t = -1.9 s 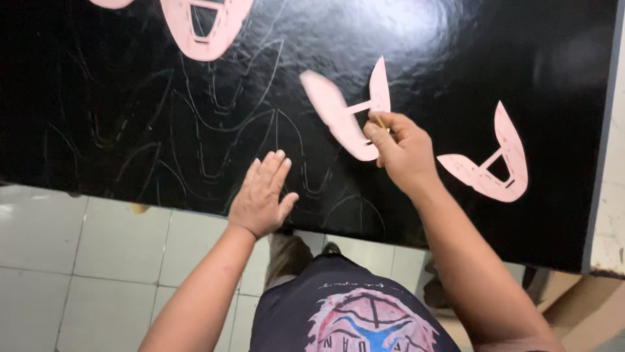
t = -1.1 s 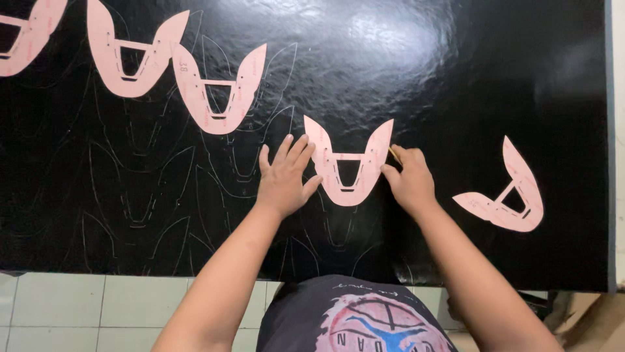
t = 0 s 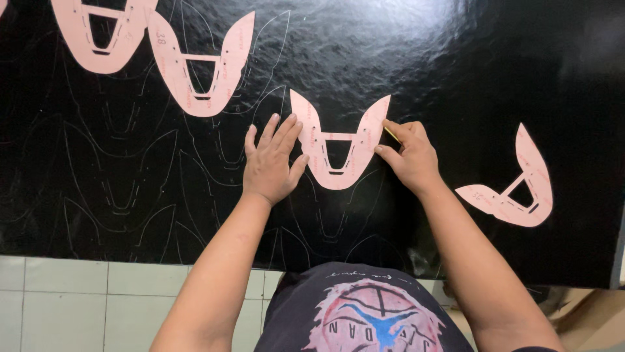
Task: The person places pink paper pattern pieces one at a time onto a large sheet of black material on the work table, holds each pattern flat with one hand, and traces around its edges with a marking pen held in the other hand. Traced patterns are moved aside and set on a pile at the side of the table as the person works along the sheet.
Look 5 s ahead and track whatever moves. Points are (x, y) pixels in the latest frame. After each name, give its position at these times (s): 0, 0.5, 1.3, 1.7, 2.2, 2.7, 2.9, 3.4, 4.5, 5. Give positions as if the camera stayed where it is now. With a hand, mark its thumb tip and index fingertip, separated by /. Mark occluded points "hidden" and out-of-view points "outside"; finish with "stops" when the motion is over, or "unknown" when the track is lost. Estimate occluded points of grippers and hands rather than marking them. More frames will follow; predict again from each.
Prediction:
thin yellow marking pen: (392, 133) (392, 132) (390, 132) (389, 133) (388, 132) hidden hidden hidden (488, 177) hidden
left hand: (306, 158)/(299, 124) (305, 158)/(299, 125) (307, 158)/(300, 124) (306, 159)/(297, 127) (312, 166)/(300, 128) (310, 166)/(296, 124) (308, 163)/(295, 121) (305, 164)/(291, 122) (307, 169)/(308, 153) (342, 174)/(325, 161)
right hand: (378, 151)/(384, 122) (377, 152)/(385, 124) (377, 149)/(384, 121) (377, 151)/(383, 123) (377, 152)/(384, 124) outside outside (574, 231)/(568, 219) (513, 165)/(491, 163) (306, 150)/(310, 147)

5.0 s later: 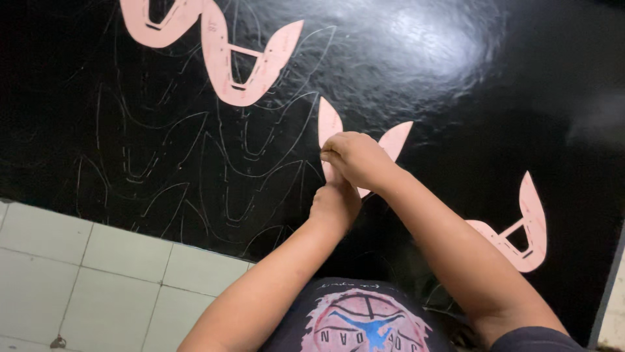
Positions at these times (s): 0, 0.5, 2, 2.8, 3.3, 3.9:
thin yellow marking pen: hidden hidden (348, 140) (350, 147) (365, 145) (382, 141)
left hand: (350, 186)/(335, 171) (345, 185)/(341, 165) (337, 176)/(338, 162) (340, 179)/(335, 158) (344, 189)/(335, 160) (344, 173)/(363, 145)
right hand: (324, 156)/(327, 154) (322, 129)/(324, 128) (351, 139)/(353, 137) (354, 150)/(354, 144) (368, 164)/(368, 163) (385, 138)/(384, 138)

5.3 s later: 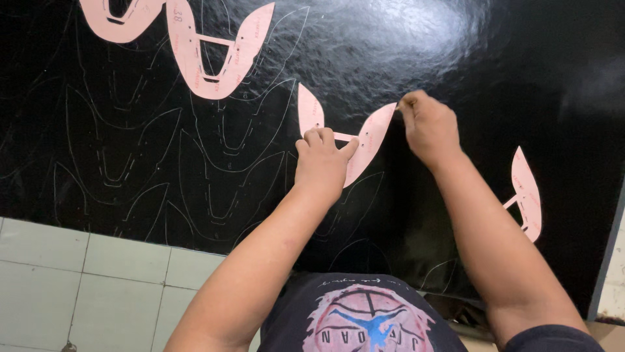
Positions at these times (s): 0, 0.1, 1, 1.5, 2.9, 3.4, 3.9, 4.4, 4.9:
thin yellow marking pen: (400, 105) (392, 110) (311, 161) (323, 149) (355, 158) (352, 160) (367, 148) (355, 148) (329, 158)
left hand: (331, 169)/(353, 139) (334, 162)/(356, 137) (307, 151)/(318, 149) (307, 151)/(314, 142) (320, 173)/(313, 151) (321, 173)/(314, 149) (322, 172)/(315, 151) (320, 172)/(314, 152) (319, 172)/(314, 145)
right hand: (400, 104)/(405, 102) (393, 124)/(396, 121) (316, 168)/(312, 163) (328, 155)/(327, 148) (358, 157)/(358, 154) (354, 159)/(357, 154) (363, 147)/(363, 145) (354, 149)/(358, 144) (332, 158)/(330, 150)

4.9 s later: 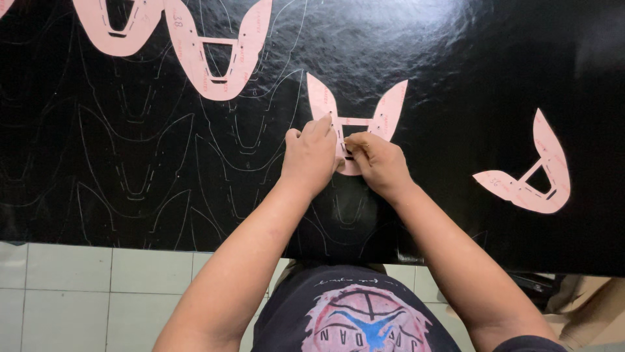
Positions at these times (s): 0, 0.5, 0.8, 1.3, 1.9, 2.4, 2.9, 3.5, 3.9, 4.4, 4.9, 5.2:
pink U-shaped paper pattern, size 37: (354, 121) (354, 121) (354, 121) (354, 121) (354, 121) (354, 121) (354, 121) (354, 121) (354, 121) (354, 121) (334, 112) (335, 127)
thin yellow marking pen: (350, 149) (351, 143) (351, 140) (349, 141) (341, 120) (341, 112) (368, 99) (387, 113) (397, 121) (439, 116) (381, 135) (389, 126)
left hand: (339, 164)/(332, 138) (339, 163)/(333, 137) (339, 163)/(333, 137) (339, 163)/(332, 137) (339, 158)/(332, 138) (341, 162)/(331, 139) (341, 164)/(334, 139) (341, 163)/(334, 125) (340, 163)/(333, 124) (342, 164)/(334, 125) (339, 159)/(325, 127) (323, 165)/(326, 153)
right hand: (352, 148)/(350, 140) (347, 158)/(349, 151) (353, 141)/(352, 135) (350, 139)/(349, 134) (344, 123)/(346, 118) (343, 113)/(342, 109) (372, 101)/(373, 99) (387, 113)/(391, 111) (385, 125)/(389, 123) (421, 121)/(407, 120) (375, 164)/(357, 153) (379, 139)/(370, 136)

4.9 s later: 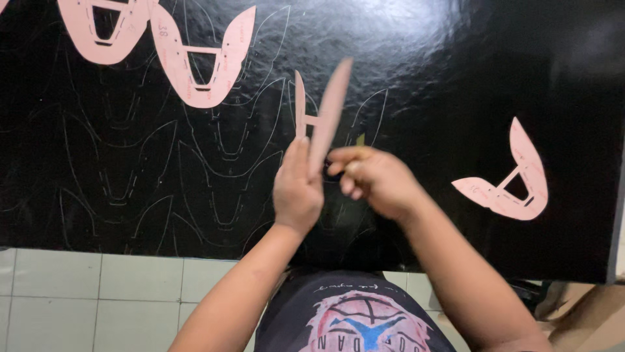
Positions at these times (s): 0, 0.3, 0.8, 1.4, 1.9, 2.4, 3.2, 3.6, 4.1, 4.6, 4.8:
pink U-shaped paper pattern, size 37: (314, 120) (315, 136) (350, 65) (343, 62) (342, 60) stops
thin yellow marking pen: (360, 143) (369, 134) (405, 43) (393, 46) (393, 45) (393, 44) (393, 45) (390, 48) (321, 39) (308, 69) (299, 35)
left hand: (318, 167)/(305, 135) (303, 172)/(307, 161) (311, 93)/(295, 59) (311, 91)/(298, 52) (310, 89)/(298, 52) (311, 89)/(298, 52) (310, 89)/(297, 54) (311, 88)/(306, 59) (340, 93)/(324, 82) (350, 106)/(344, 99) (339, 89)/(327, 77)
right hand: (355, 171)/(339, 160) (359, 147)/(351, 144) (389, 54)/(401, 35) (383, 59)/(399, 27) (383, 58)/(397, 24) (383, 57)/(396, 24) (382, 58)/(397, 23) (382, 60)/(398, 24) (324, 46)/(324, 44) (310, 65)/(309, 66) (304, 33)/(302, 36)

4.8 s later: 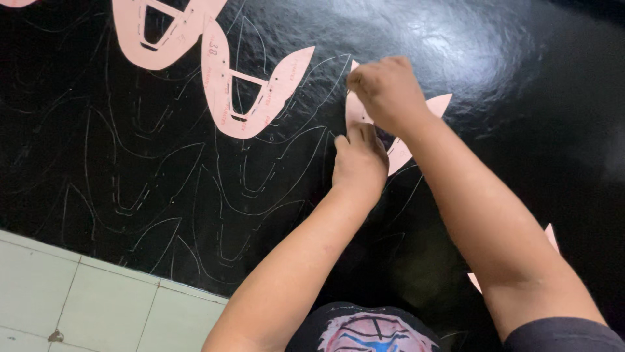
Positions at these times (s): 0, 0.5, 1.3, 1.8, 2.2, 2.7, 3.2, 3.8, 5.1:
thin yellow marking pen: (350, 86) (359, 53) (378, 84) (387, 111) (387, 119) (397, 139) (425, 120) (420, 119) (456, 94)
left hand: (375, 146)/(365, 130) (367, 147)/(364, 135) (365, 143)/(366, 120) (361, 144)/(363, 130) (360, 146)/(363, 131) (360, 145)/(362, 134) (366, 144)/(378, 122) (370, 147)/(392, 122) (376, 150)/(404, 125)
right hand: (355, 85)/(353, 88) (358, 51)/(359, 52) (380, 81)/(380, 81) (390, 110)/(391, 108) (389, 119)/(390, 115) (399, 143)/(398, 142) (416, 124)/(412, 121) (419, 120)/(422, 116) (463, 88)/(460, 89)

